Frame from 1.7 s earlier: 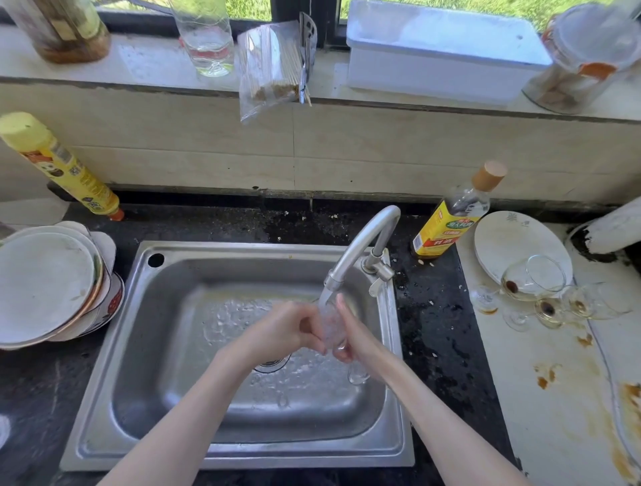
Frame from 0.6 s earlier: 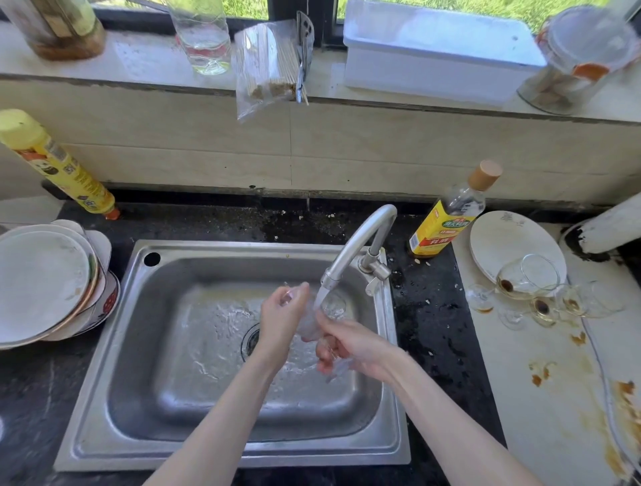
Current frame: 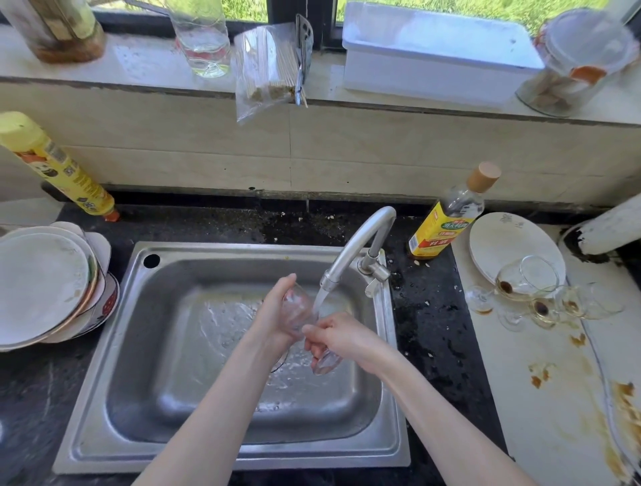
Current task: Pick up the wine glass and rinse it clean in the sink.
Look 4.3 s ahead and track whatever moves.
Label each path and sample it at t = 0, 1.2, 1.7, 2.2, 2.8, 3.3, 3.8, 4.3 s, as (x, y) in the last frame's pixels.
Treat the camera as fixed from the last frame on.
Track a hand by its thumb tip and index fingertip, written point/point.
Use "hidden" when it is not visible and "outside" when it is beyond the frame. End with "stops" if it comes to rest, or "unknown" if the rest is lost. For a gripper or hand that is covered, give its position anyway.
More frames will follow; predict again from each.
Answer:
clear wine glass: (306, 326) (301, 316) (325, 319) (324, 315) (323, 307) (312, 313) (342, 333) (376, 350)
metal faucet handle: (376, 282) (376, 282) (376, 282) (376, 282) (379, 270) (384, 272) stops
left hand: (301, 276)/(297, 299) (284, 288)/(283, 284) (342, 333)/(325, 288) (341, 332)/(329, 285) (337, 325)/(326, 280) (325, 310)/(298, 290) (338, 352)/(321, 329) (327, 354)/(319, 316)
right hand: (301, 328)/(305, 349) (331, 313)/(327, 315) (338, 325)/(330, 321) (364, 295)/(356, 295) (395, 263)/(380, 270) (345, 331)/(333, 345) (359, 315)/(351, 318) (370, 335)/(373, 337)

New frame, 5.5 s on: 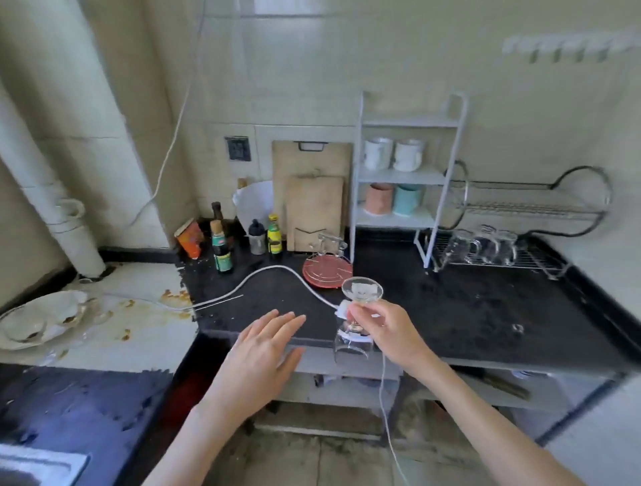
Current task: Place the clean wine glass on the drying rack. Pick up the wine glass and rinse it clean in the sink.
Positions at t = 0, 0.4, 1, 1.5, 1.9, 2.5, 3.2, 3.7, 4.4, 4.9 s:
clear wine glass: (357, 326) (507, 302) (512, 230) (488, 196) (472, 203) (470, 202) (470, 202) hidden hidden hidden
left hand: (303, 347)/(302, 320) (488, 314)/(474, 305) (485, 218)/(480, 201) (468, 207)/(459, 187) (470, 198)/(459, 185) (481, 206)/(472, 185) (426, 308)/(400, 299) (267, 354)/(234, 353) (105, 327)/(72, 322) (47, 315)/(23, 306)
right hand: (349, 307)/(342, 314) (532, 274)/(525, 280) (525, 198)/(515, 203) (496, 172)/(493, 181) (485, 177)/(480, 182) (498, 191)/(498, 183) (438, 285)/(423, 268) (270, 325)/(249, 301) (119, 298)/(107, 283) (76, 292)/(57, 272)

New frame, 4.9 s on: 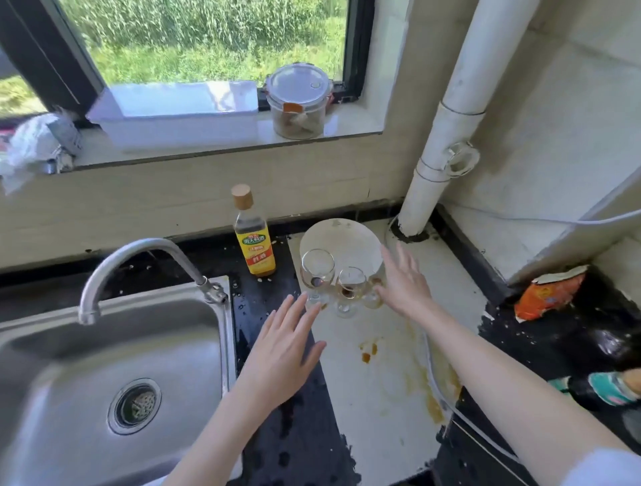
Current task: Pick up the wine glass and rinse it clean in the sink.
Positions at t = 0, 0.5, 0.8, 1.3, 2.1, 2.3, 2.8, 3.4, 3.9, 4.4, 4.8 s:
clear wine glass: (379, 288) (390, 306) (338, 349) (126, 403) (112, 369) (116, 367) (118, 369) (120, 369) (132, 394) (117, 367) (118, 367)
metal faucet handle: (215, 295) (215, 295) (215, 295) (215, 295) (208, 296) (205, 296) (205, 301) (187, 307) stops
left hand: (326, 335)/(322, 292) (328, 357)/(316, 329) (312, 384)/(296, 335) (148, 422)/(130, 373) (122, 375)/(108, 345) (126, 375)/(111, 348) (128, 377)/(112, 348) (118, 359)/(124, 355) (131, 380)/(138, 391) (123, 377)/(115, 347) (120, 378)/(109, 350)
right hand: (376, 284)/(383, 242) (385, 310)/(383, 280) (328, 355)/(325, 313) (102, 408)/(135, 348) (194, 304)/(200, 292) (193, 321)/(195, 302) (192, 342)/(201, 309) (131, 347)/(116, 363) (138, 375)/(135, 394) (125, 350)/(116, 348) (127, 354)/(119, 349)

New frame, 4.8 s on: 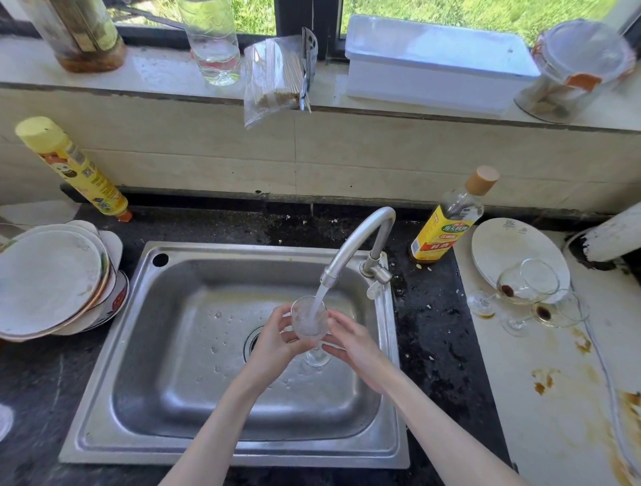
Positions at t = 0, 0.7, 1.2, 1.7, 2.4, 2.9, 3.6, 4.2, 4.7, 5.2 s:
clear wine glass: (311, 327) (323, 357) (329, 334) (327, 332) (328, 330) (324, 322) (332, 330) (331, 326) (323, 322) (313, 319)
left hand: (318, 341)/(305, 307) (302, 341)/(302, 357) (315, 326)/(313, 326) (319, 339)/(318, 339) (314, 345)/(316, 341) (314, 333)/(307, 322) (300, 332)/(319, 336) (322, 338)/(322, 338) (323, 296)/(303, 315) (307, 275)/(302, 299)
right hand: (325, 317)/(315, 310) (326, 328)/(320, 356) (335, 287)/(305, 316) (321, 300)/(302, 321) (329, 289)/(302, 332) (321, 283)/(302, 319) (331, 280)/(304, 317) (321, 283)/(307, 311) (328, 281)/(299, 320) (296, 324)/(302, 330)

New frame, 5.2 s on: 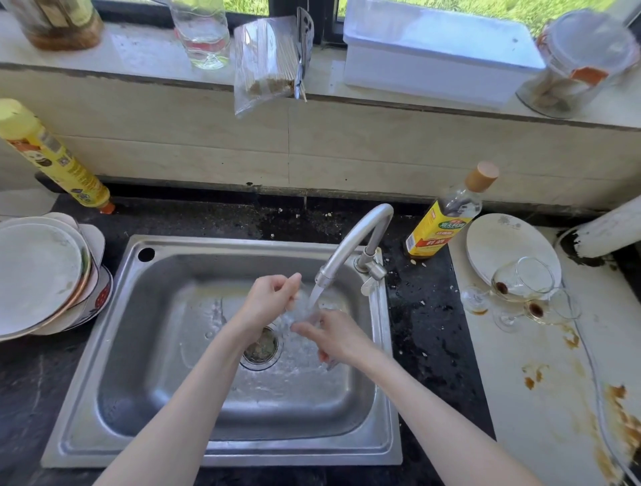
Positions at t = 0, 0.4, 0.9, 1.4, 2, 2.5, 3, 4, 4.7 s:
clear wine glass: (306, 319) (289, 309) (283, 319) (307, 301) (315, 309) (314, 312) (316, 304) (332, 322) (344, 337)
metal faucet handle: (371, 280) (371, 280) (371, 280) (371, 280) (371, 280) (371, 280) (377, 262) (377, 268) (377, 268)
left hand: (301, 273)/(296, 298) (259, 278)/(261, 295) (253, 306)/(256, 323) (322, 293)/(308, 274) (332, 325)/(321, 288) (333, 328)/(319, 291) (336, 323)/(319, 285) (333, 351)/(315, 318) (339, 368)/(322, 326)
right hand: (289, 324)/(296, 329) (307, 300)/(298, 307) (306, 305)/(302, 298) (317, 315)/(312, 318) (345, 307)/(340, 301) (360, 294)/(354, 295) (398, 257)/(380, 266) (347, 297)/(342, 300) (354, 331)/(348, 330)

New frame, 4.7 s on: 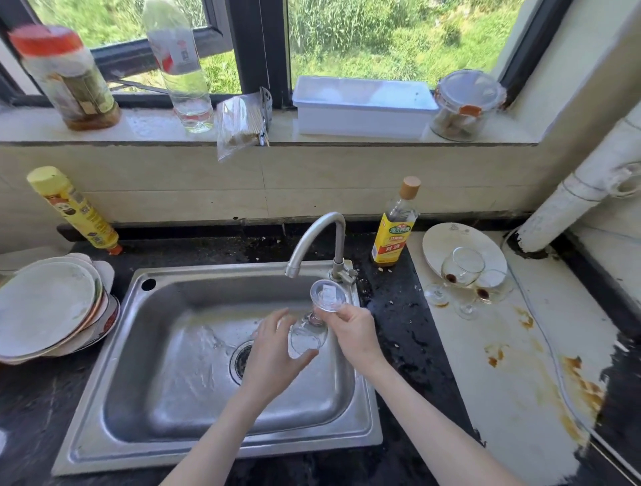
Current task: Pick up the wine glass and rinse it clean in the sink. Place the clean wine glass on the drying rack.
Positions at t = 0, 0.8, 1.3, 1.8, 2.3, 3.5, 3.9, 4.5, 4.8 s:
clear wine glass: (314, 323) (442, 458) outside hidden hidden hidden hidden hidden hidden
left hand: (313, 350)/(297, 317) (402, 465)/(398, 408) unknown
right hand: (319, 312)/(315, 312) (458, 460)/(453, 455) unknown

